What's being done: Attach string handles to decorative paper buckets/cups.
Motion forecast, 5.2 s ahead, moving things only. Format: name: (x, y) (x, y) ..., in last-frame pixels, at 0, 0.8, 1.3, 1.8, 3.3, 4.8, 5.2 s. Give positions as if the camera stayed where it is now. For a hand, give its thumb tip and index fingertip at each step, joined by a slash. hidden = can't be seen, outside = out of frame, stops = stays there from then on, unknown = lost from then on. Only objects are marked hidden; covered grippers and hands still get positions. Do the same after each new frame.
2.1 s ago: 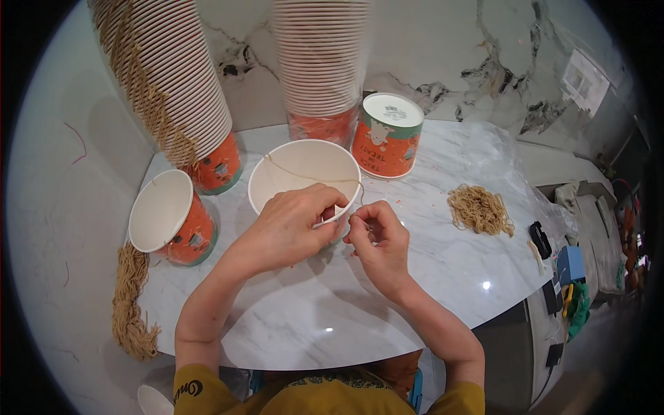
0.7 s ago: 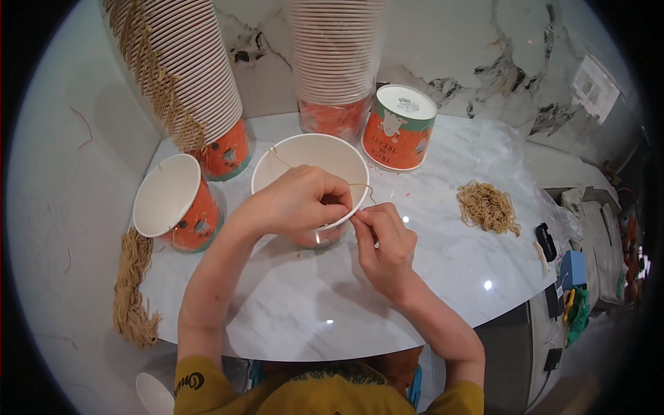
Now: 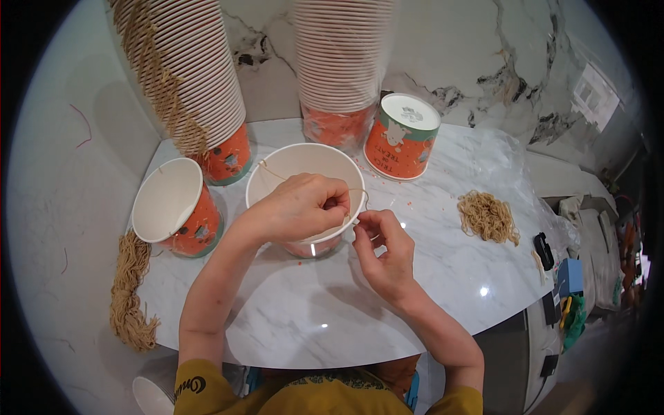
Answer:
orange paper bucket with white interior: (307, 193) (306, 193) (300, 191) (346, 175) (353, 168) stops
tan twine handle string: (355, 190) (351, 191) (319, 187) (366, 182) (385, 173) (379, 170) (370, 172)
left hand: (339, 214)/(336, 213) (338, 224)/(339, 223) (334, 226)/(329, 217) (327, 212)/(323, 210) (346, 222)/(343, 220) (352, 202)/(352, 203) (346, 200)/(343, 200)

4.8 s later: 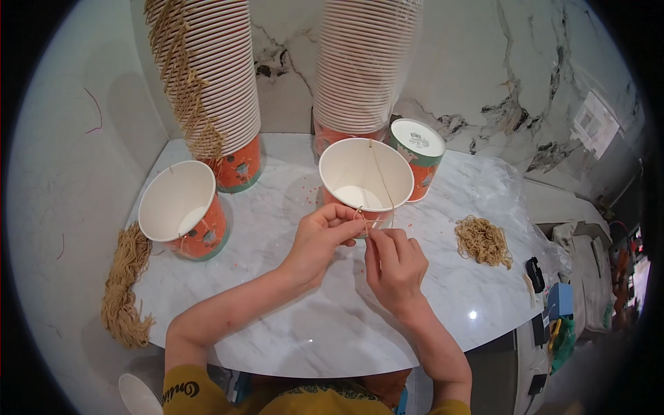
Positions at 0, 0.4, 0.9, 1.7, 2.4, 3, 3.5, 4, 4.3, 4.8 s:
orange paper bucket with white interior: (364, 185) (365, 186) (364, 187) (361, 176) stops
tan twine handle string: (387, 191) (379, 192) (373, 188) (368, 173) (366, 171) (366, 163) stops
left hand: (360, 220)/(359, 221) (354, 217)/(351, 217) (361, 224)/(359, 221) (337, 203)/(342, 205) (335, 199)/(332, 204) (335, 195)/(336, 200) (330, 196)/(327, 194) (331, 198)/(329, 194) (332, 202)/(332, 197) (333, 204)/(337, 199)
right hand: (372, 241)/(373, 232) (369, 243)/(366, 226) (371, 230)/(370, 223) (351, 209)/(355, 208) (348, 209)/(352, 209) (344, 196)/(349, 193) (342, 196)/(345, 193) (345, 199)/(348, 196) (341, 203)/(343, 199) (343, 206)/(348, 200)

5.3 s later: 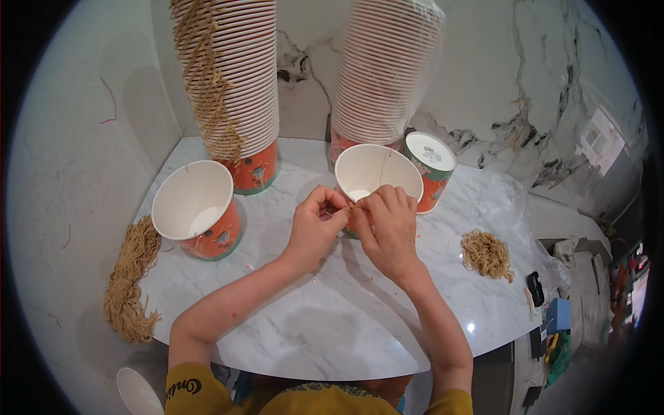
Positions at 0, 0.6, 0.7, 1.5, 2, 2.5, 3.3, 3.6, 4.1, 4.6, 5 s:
tan twine handle string: (381, 176) (379, 177) (379, 177) (364, 194) (366, 196) stops
left hand: (349, 210)/(343, 208) (347, 211)/(347, 189) (348, 212)/(352, 187) (345, 212)/(345, 208) (358, 226)/(355, 225) (361, 229)/(362, 230) (362, 227)/(366, 233) (361, 228)/(365, 234) (364, 235)/(365, 240) (364, 231)/(366, 237) (358, 233)/(362, 224)
right hand: (358, 214)/(363, 209) (360, 214)/(362, 212) (363, 214)/(365, 213) (375, 213)/(376, 208) (368, 235)/(370, 224) (386, 237)/(389, 226) (381, 240)/(383, 229) (379, 243)/(379, 230) (379, 248)/(376, 231) (379, 236)/(371, 229) (380, 234)/(374, 227)

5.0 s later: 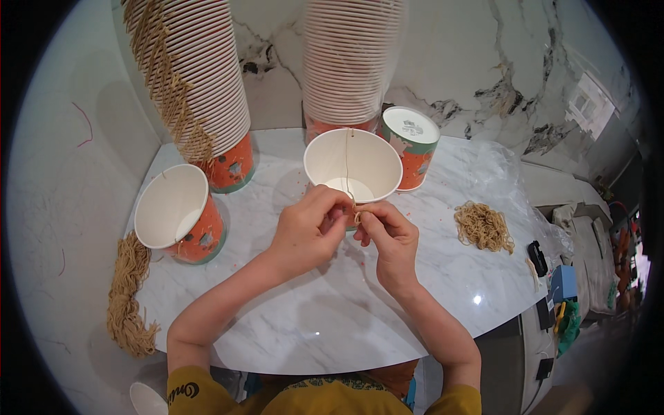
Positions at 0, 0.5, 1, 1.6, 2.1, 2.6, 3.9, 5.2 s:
tan twine handle string: (348, 181) (351, 181) (352, 182) (353, 183) (353, 181) (363, 180) (368, 183) (374, 188)
right hand: (364, 217)/(356, 211) (364, 220)/(356, 212) (367, 219)/(359, 213) (366, 221)/(359, 214) (363, 220)/(356, 196) (367, 223)/(364, 208) (375, 221)/(374, 215) (370, 227)/(369, 221)

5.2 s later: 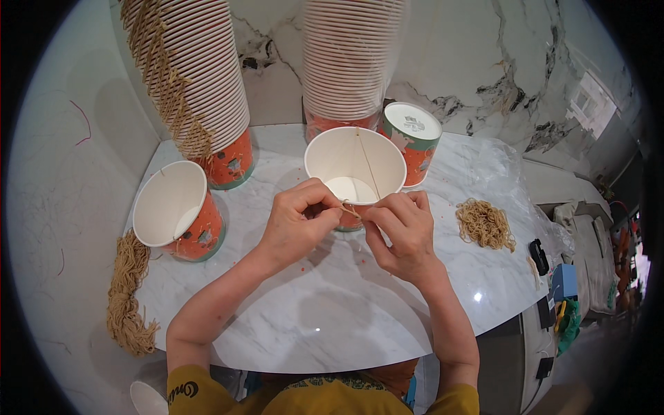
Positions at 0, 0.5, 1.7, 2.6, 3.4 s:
orange paper bucket with white interior: (354, 176) (360, 178) (366, 180) stops
tan twine handle string: (375, 185) (377, 187) (382, 185) stops
left hand: (335, 211)/(333, 213) (332, 206)/(330, 208) (338, 213)/(348, 206) (335, 211)/(342, 203) (339, 201)/(338, 212)
right hand: (371, 225)/(370, 218) (368, 231)/(367, 223) (378, 224)/(378, 210) (362, 228)/(356, 220) (358, 237)/(353, 228)

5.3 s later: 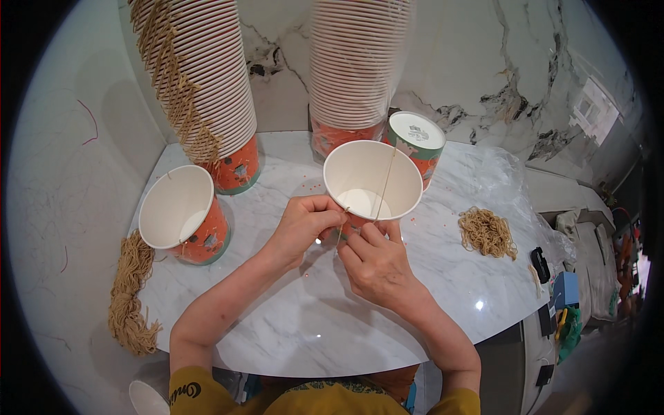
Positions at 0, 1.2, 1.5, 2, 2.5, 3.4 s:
orange paper bucket with white interior: (371, 190) (371, 187) (373, 187) (354, 190) (353, 193) (347, 190)
tan twine handle string: (381, 202) (377, 203) (382, 203) (371, 212) (365, 214) (354, 215)
left hand: (343, 218)/(343, 221) (337, 214)/(336, 215) (343, 219)/(357, 202) (323, 202)/(329, 194) (303, 198)/(311, 193) (342, 227)/(353, 216)
right hand: (353, 257)/(351, 252) (353, 253)/(354, 248) (355, 249)/(355, 244) (382, 219)/(384, 213) (400, 210)/(396, 196) (378, 233)/(363, 210)

